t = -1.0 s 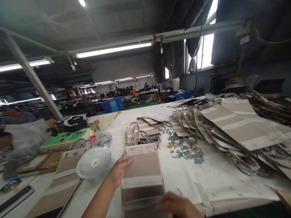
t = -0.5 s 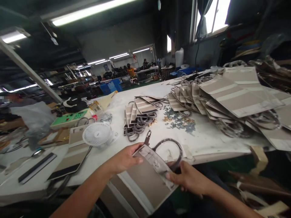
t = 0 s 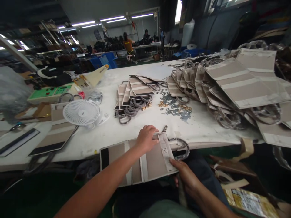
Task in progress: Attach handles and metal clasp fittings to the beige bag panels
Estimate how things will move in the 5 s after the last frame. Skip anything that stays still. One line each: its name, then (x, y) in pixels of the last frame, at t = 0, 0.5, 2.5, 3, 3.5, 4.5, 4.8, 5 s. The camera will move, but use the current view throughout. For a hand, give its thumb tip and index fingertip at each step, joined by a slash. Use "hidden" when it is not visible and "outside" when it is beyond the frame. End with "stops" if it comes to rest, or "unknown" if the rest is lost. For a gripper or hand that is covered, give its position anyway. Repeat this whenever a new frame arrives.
beige and burgundy bag panel with handles: (139, 160) (137, 160) (140, 158) (137, 165) (137, 164) (134, 161) (133, 155) (134, 152)
wooden-handled hand tool: (181, 191) (191, 155) hidden hidden (175, 126) (181, 119) (182, 118) (184, 113)
small metal backing plate: hidden hidden hidden hidden (169, 128) (159, 134) (161, 135) (161, 135)
left hand: (157, 142)/(160, 134) (157, 146)/(159, 138) (161, 157)/(163, 150) (160, 154)/(160, 142) (160, 152)/(160, 141) (159, 137)/(161, 135) stops
right hand: (168, 157)/(170, 172) (188, 137)/(191, 150) unknown

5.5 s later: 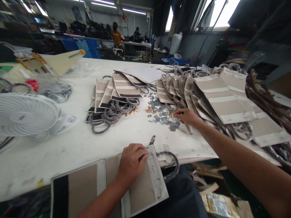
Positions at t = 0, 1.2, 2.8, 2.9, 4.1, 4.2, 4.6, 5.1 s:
beige and burgundy bag panel with handles: (109, 185) (114, 191) hidden (120, 194) (117, 193) (118, 193) (118, 191) (118, 186)
wooden-handled hand tool: (179, 114) (162, 167) (144, 151) (143, 151) (155, 151) (155, 152) (155, 152) (165, 163)
square metal backing plate: (172, 114) (155, 173) stops
right hand: (174, 116)/(174, 117) (155, 173)/(156, 172) (133, 146)/(143, 159) (132, 149)/(142, 162) (147, 144)/(153, 156) (146, 144)/(152, 156) (146, 143)/(152, 154) (167, 142)/(170, 152)

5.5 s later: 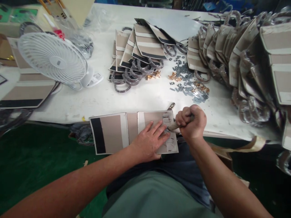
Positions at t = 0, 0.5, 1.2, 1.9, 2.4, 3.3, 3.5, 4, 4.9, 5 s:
beige and burgundy bag panel with handles: (133, 133) (134, 134) (134, 134) (129, 205) hidden hidden hidden hidden (192, 139) (191, 138)
wooden-handled hand tool: (180, 123) (168, 125) (174, 129) (234, 166) hidden hidden hidden hidden (194, 112) (184, 117)
square metal backing plate: (167, 131) hidden hidden hidden hidden hidden hidden (162, 145) (163, 132) (163, 132)
left hand: (161, 156)/(170, 135) (161, 156)/(168, 136) (160, 157)/(168, 136) (89, 190)/(106, 137) unknown
right hand: (190, 107)/(189, 118) (158, 117)/(166, 131) (171, 120)/(175, 133) (223, 179)/(206, 118) unknown

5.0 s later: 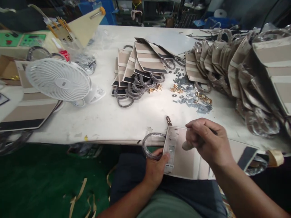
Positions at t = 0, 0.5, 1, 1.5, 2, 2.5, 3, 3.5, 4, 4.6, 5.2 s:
beige and burgundy bag panel with handles: (206, 157) (207, 157) (209, 158) (205, 162) (213, 164) (218, 169) (214, 163) (210, 161) (206, 162) (205, 163) (206, 170)
wooden-handled hand tool: (199, 139) (189, 143) (186, 146) (169, 144) (187, 151) (183, 138) (180, 140) (182, 118) (184, 101) (182, 99) (182, 129)
small metal backing plate: hidden hidden hidden hidden hidden hidden hidden hidden hidden (179, 103) (171, 132)
left hand: (171, 153)/(171, 153) (171, 150)/(171, 152) (172, 148)/(171, 151) (171, 149)/(171, 154) (172, 151)/(171, 154) (162, 156)/(150, 143) (170, 149)/(173, 132) (170, 149)/(174, 133) (167, 141)/(171, 132) stops
right hand: (195, 124)/(190, 129) (203, 127)/(197, 135) (180, 135)/(180, 146) (157, 139)/(168, 151) (183, 139)/(186, 151) (179, 136)/(176, 134) (179, 136)/(177, 139) (177, 139)/(174, 139) (181, 102)/(179, 101) (181, 104)/(179, 103) (176, 134)/(173, 134)

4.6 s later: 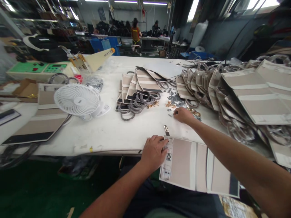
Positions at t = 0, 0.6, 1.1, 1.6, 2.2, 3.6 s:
beige and burgundy bag panel with handles: (199, 167) (201, 174) (204, 174) (203, 170) (201, 168) (199, 169)
wooden-handled hand tool: (176, 113) (177, 138) (175, 139) (175, 138) (192, 140) (175, 135)
small metal backing plate: (174, 116) (169, 141) (167, 141) (168, 139) (171, 142) hidden
left hand: (167, 150)/(169, 141) (167, 149)/(169, 140) (169, 143)/(171, 140) (167, 141)/(167, 137) (167, 142)/(168, 139) (168, 139)/(167, 138)
right hand: (176, 117)/(174, 116) (173, 142)/(171, 143) (173, 142)/(171, 142) (173, 142)/(171, 142) (202, 122)/(201, 135) (167, 131)/(174, 143)

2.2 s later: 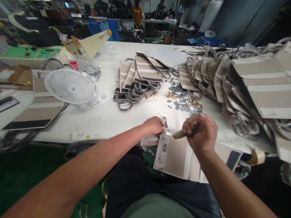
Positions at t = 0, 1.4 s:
wooden-handled hand tool: (187, 132) (170, 126)
right hand: (200, 113)/(198, 127) (162, 122)/(168, 135)

